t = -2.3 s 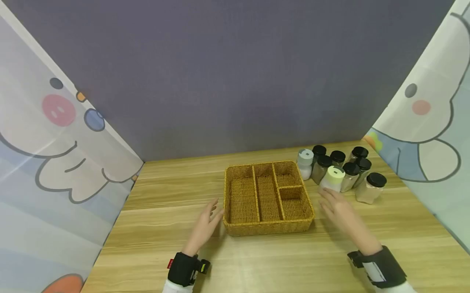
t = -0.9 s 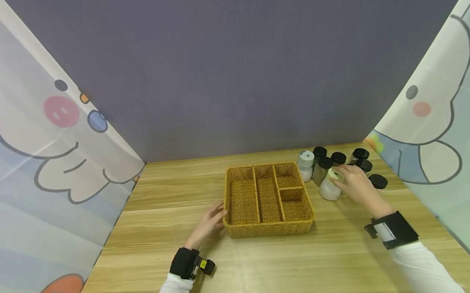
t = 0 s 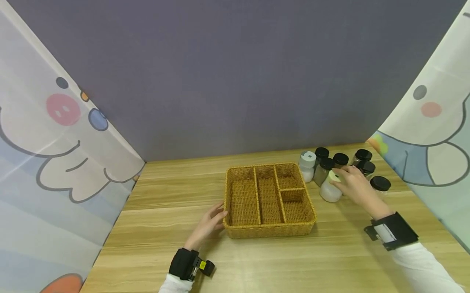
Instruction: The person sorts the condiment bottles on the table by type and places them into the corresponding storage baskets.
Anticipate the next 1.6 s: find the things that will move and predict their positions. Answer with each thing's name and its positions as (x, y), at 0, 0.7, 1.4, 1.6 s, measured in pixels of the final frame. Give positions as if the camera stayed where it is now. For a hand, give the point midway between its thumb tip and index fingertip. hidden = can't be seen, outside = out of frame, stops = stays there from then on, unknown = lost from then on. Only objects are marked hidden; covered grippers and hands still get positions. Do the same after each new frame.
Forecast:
white shaker bottle with pale yellow lid: (332, 187) (331, 183) (318, 172) (309, 166)
right hand: (338, 179) (337, 173) (321, 160) (312, 156)

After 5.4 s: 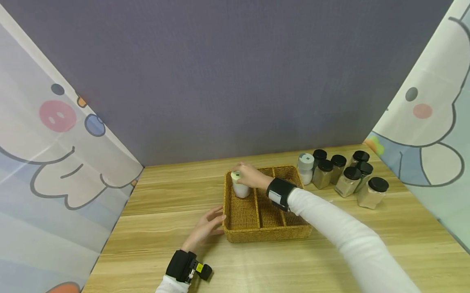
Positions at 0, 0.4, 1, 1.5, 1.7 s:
right hand: (232, 179) (232, 179) (235, 173) (258, 162) (272, 157)

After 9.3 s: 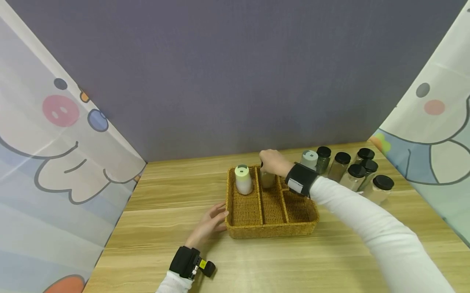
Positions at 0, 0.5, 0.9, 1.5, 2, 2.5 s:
right hand: (263, 171) (263, 174) (262, 175) (261, 176) (262, 174) (270, 160)

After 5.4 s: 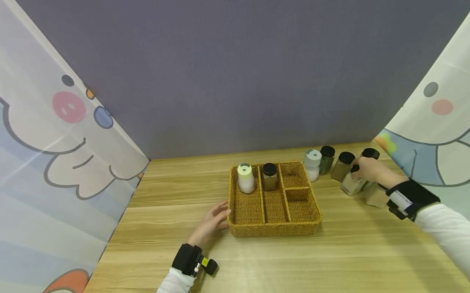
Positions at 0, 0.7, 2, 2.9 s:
black-lidded jar of pale beige spice: (353, 181) (351, 181) (346, 173) (326, 161)
right hand: (358, 172) (356, 174) (349, 166) (326, 155)

